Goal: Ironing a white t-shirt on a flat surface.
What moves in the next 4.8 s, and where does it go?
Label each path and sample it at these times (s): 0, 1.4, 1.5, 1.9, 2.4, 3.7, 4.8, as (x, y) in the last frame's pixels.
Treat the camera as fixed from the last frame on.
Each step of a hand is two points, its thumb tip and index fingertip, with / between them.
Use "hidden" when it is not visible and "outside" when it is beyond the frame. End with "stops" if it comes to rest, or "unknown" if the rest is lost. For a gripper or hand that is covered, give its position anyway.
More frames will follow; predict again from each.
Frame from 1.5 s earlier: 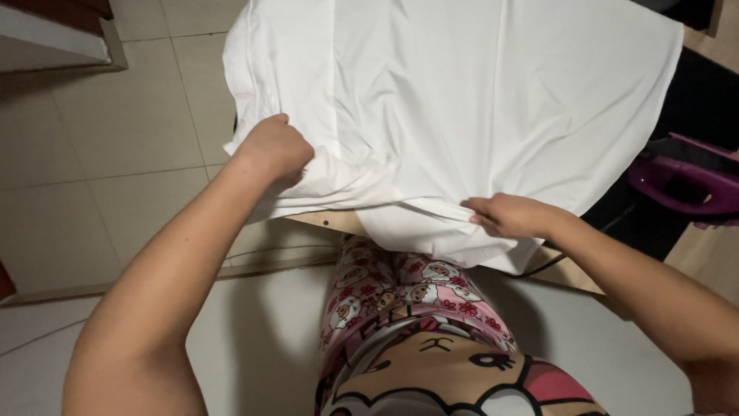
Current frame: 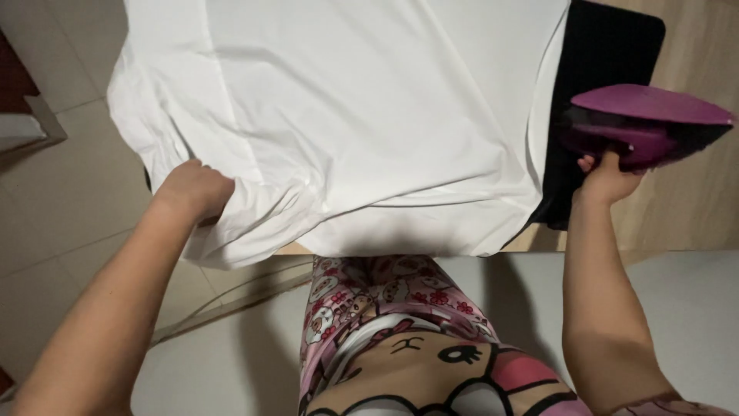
white shirt: (341, 121) (366, 108) (366, 108) (374, 103) (376, 111) (366, 118) (362, 109)
left hand: (210, 198)/(210, 203) (231, 196)/(233, 199) (240, 189)/(237, 195) (234, 198)/(230, 205) (232, 201)/(218, 203) (227, 192)/(234, 196) (202, 162)/(203, 152)
right hand: (612, 144)/(636, 142) outside (487, 14)/(496, 2) (358, 232)/(352, 223) (376, 209)/(378, 207) (348, 208)/(332, 198) (255, 163)/(234, 115)

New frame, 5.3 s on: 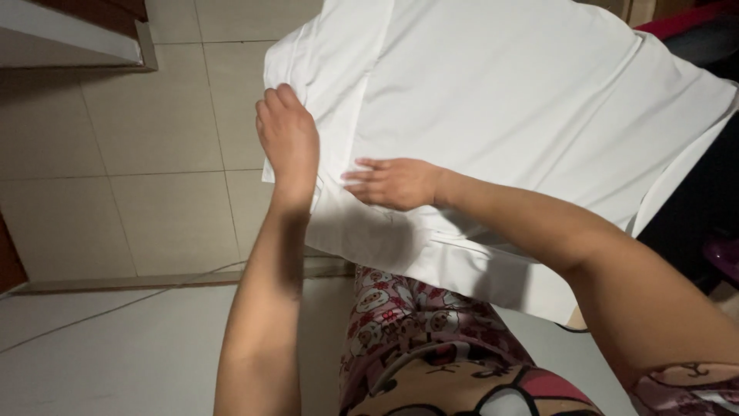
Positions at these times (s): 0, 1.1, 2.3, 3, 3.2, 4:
white shirt: (485, 144) (480, 137) (505, 132) (491, 135) (494, 143) (491, 146)
left hand: (290, 106)/(288, 98) (340, 145)/(341, 144) (327, 57)/(287, 25) (370, 88)/(370, 61) (398, 123)/(375, 82) (402, 129)/(371, 97)
right hand: (376, 199)/(353, 197) (382, 192)/(358, 180) (401, 109)/(380, 76) (401, 108)/(382, 74) (401, 112)/(388, 66) (646, 229)/(665, 228)

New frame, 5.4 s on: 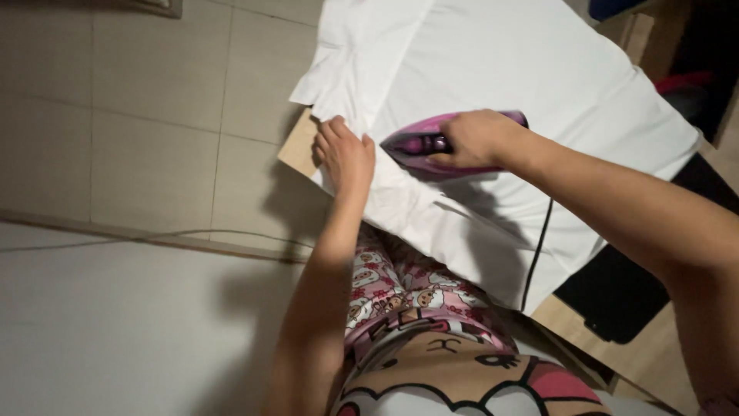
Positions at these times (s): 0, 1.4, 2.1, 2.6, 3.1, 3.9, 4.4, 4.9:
white shirt: (491, 121) (496, 137) (493, 135) stops
purple steam iron: (456, 144) (458, 144) (460, 139) (475, 101) (470, 107) (454, 144) (501, 152) (458, 128)
left hand: (366, 139)/(338, 119) (349, 128)/(333, 126) stops
right hand: (432, 162)/(458, 147) (427, 166)/(456, 154) (438, 151)/(463, 140) (459, 92)/(491, 83) (455, 98)/(487, 91) (427, 160)/(457, 152) (478, 185)/(492, 156) (432, 150)/(460, 135)

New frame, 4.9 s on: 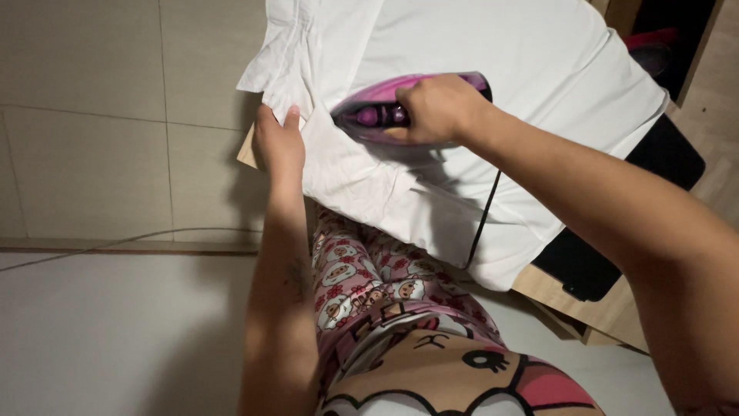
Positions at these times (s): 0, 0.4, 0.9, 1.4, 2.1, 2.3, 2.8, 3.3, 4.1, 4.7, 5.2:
white shirt: (450, 116) (453, 119) (449, 105) (446, 116) (446, 113) (444, 112) (455, 108) (451, 107) (450, 111) (453, 104) (455, 101)
purple steam iron: (416, 110) (430, 68) (434, 60) (398, 125) (422, 97) (437, 67) (422, 101) (398, 125) (431, 40) (404, 103) (420, 128)
right hand: (389, 135)/(419, 117) (412, 64)/(445, 45) (415, 46)/(448, 46) (370, 137)/(405, 131) (407, 97)/(439, 84) (424, 54)/(459, 47) (407, 107)/(438, 93) (367, 143)/(402, 129) outside/(412, 1) (378, 110)/(421, 106) (391, 146)/(429, 132)

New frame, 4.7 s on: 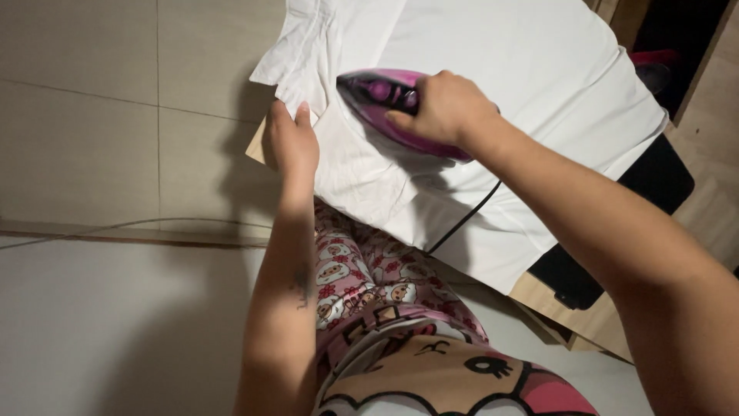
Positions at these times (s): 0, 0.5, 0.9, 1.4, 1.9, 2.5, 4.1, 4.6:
white shirt: (462, 116) (464, 112) (459, 116) (464, 131) (468, 136) (466, 142) (467, 143) (468, 137)
purple steam iron: (416, 111) (429, 136) (427, 137) (447, 124) (439, 141) (448, 89) (468, 76) (460, 137)
right hand: (390, 117)/(432, 115) (400, 153)/(437, 141) (396, 154)/(432, 142) (423, 132)/(457, 129) (400, 161)/(438, 150) (427, 84)/(461, 79) (447, 55)/(463, 48) (428, 164)/(463, 152)

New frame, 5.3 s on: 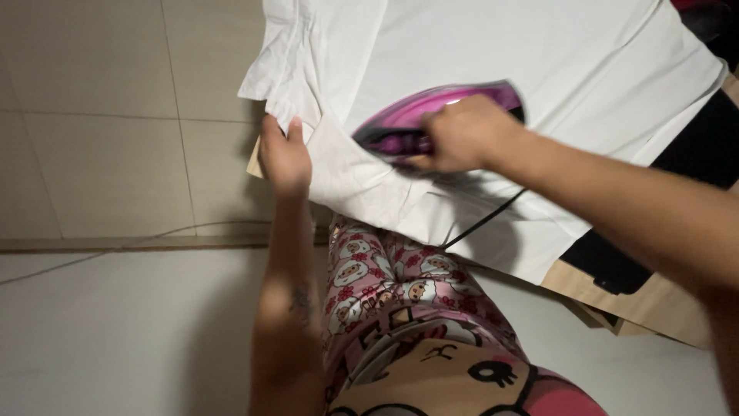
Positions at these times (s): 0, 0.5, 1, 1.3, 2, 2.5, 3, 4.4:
white shirt: (473, 116) (469, 112) (460, 108) (464, 110) (466, 114) (463, 115) (462, 111) (460, 110)
purple steam iron: (442, 125) (453, 114) (423, 107) (421, 115) (424, 115) (423, 130) (424, 79) (445, 50)
left hand: (294, 119)/(279, 117) (313, 131)/(265, 117) (299, 130)/(274, 112) (301, 129)/(271, 110) (296, 126)/(275, 116) (293, 127)/(275, 114) (284, 124)/(269, 111) (284, 121)/(267, 109)
right hand: (405, 165)/(440, 137) (420, 156)/(455, 135) (388, 135)/(430, 119) (379, 142)/(423, 127) (384, 140)/(429, 129) (387, 169)/(426, 146) (399, 81)/(440, 72) (413, 12)/(427, 18)

